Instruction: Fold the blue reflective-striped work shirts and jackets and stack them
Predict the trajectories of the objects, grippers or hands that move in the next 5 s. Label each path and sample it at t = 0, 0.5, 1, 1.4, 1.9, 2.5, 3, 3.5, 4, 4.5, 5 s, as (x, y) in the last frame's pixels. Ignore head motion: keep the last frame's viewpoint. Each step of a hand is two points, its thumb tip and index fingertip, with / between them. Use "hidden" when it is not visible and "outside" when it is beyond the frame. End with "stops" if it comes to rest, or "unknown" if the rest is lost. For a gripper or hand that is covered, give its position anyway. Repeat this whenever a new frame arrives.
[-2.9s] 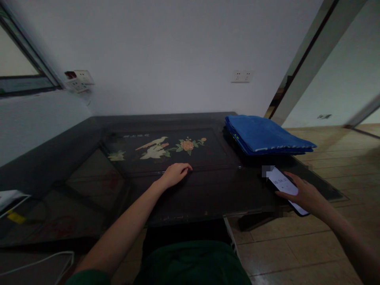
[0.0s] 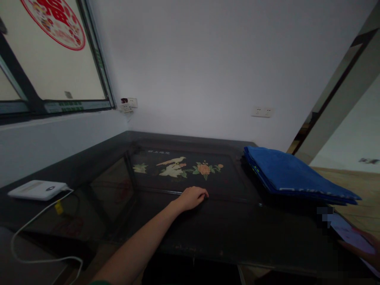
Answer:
left hand: (203, 196)/(209, 198) (203, 195)/(209, 198) (200, 192)/(202, 195) (201, 193)/(202, 195) (200, 193)/(202, 195) (201, 193)/(202, 195) (200, 192)/(203, 195) (195, 186)/(200, 187) (196, 188)/(200, 190) stops

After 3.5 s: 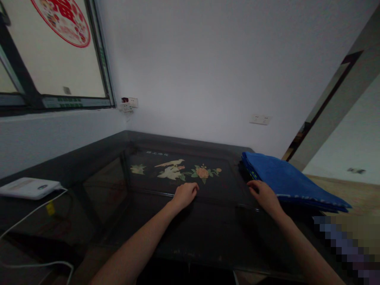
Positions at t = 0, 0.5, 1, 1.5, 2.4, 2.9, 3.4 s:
light blue reflective-striped work shirt: (288, 179) (288, 179) (292, 179) (291, 175) (241, 194) (228, 193) (218, 199)
left hand: (195, 190)/(199, 191) (196, 192)/(199, 194) (197, 193)/(200, 195) (197, 193)/(201, 196) (212, 201)/(217, 211) (210, 184)/(213, 184) (199, 192)/(201, 185)
right hand: (245, 190)/(241, 189) (264, 182)/(270, 179) (265, 182)/(268, 181) (254, 163)/(257, 167) (189, 171)/(195, 171) (173, 187)/(177, 184) (201, 185)/(200, 182)

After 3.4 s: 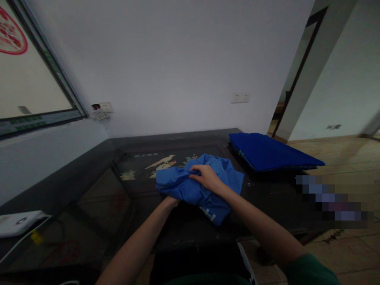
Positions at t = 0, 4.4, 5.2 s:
light blue reflective-striped work shirt: (201, 185) (83, 178) (75, 181)
dark blue reflective-striped work jacket: (271, 151) hidden (212, 149)
left hand: (190, 182)/(192, 175) (130, 175)/(132, 172) (182, 159)/(182, 146)

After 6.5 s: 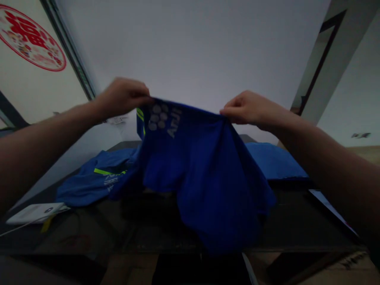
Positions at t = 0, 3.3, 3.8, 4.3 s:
dark blue reflective-striped work jacket: (199, 166) hidden (108, 173) (108, 173)
light blue reflective-striped work shirt: (274, 162) (274, 162) (243, 141) (244, 144)
right hand: (216, 117)/(234, 119) (277, 162)/(289, 163) (280, 158)/(284, 161) (280, 140)/(285, 143)

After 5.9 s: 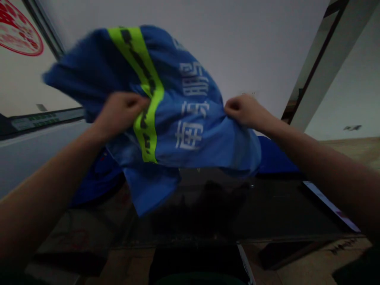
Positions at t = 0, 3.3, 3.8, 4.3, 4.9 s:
light blue reflective-striped work shirt: (163, 115) (98, 162) stops
dark blue reflective-striped work jacket: (276, 157) (276, 157) (273, 155) (268, 156) (237, 135)
left hand: (146, 104)/(139, 116) (161, 178)/(165, 173) (171, 181)/(176, 182) (171, 181)/(177, 179) (194, 174)/(192, 159)
right hand: (223, 107)/(233, 116) (268, 154)/(270, 153) (274, 159)/(278, 162) (275, 141)/(279, 146) (233, 77)/(232, 85)

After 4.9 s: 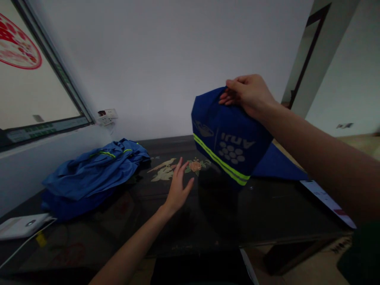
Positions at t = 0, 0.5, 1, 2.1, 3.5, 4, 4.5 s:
dark blue reflective-striped work jacket: (230, 139) (211, 167) (188, 127) (170, 201) hidden (97, 138) (93, 172)
left hand: (192, 178)/(189, 163) (192, 177)/(193, 180) (149, 96)/(152, 97) (165, 120)/(159, 125) unknown
right hand: (224, 83)/(224, 91) (200, 111)/(205, 120) (238, 76)/(242, 83) (214, 132)/(227, 129) unknown

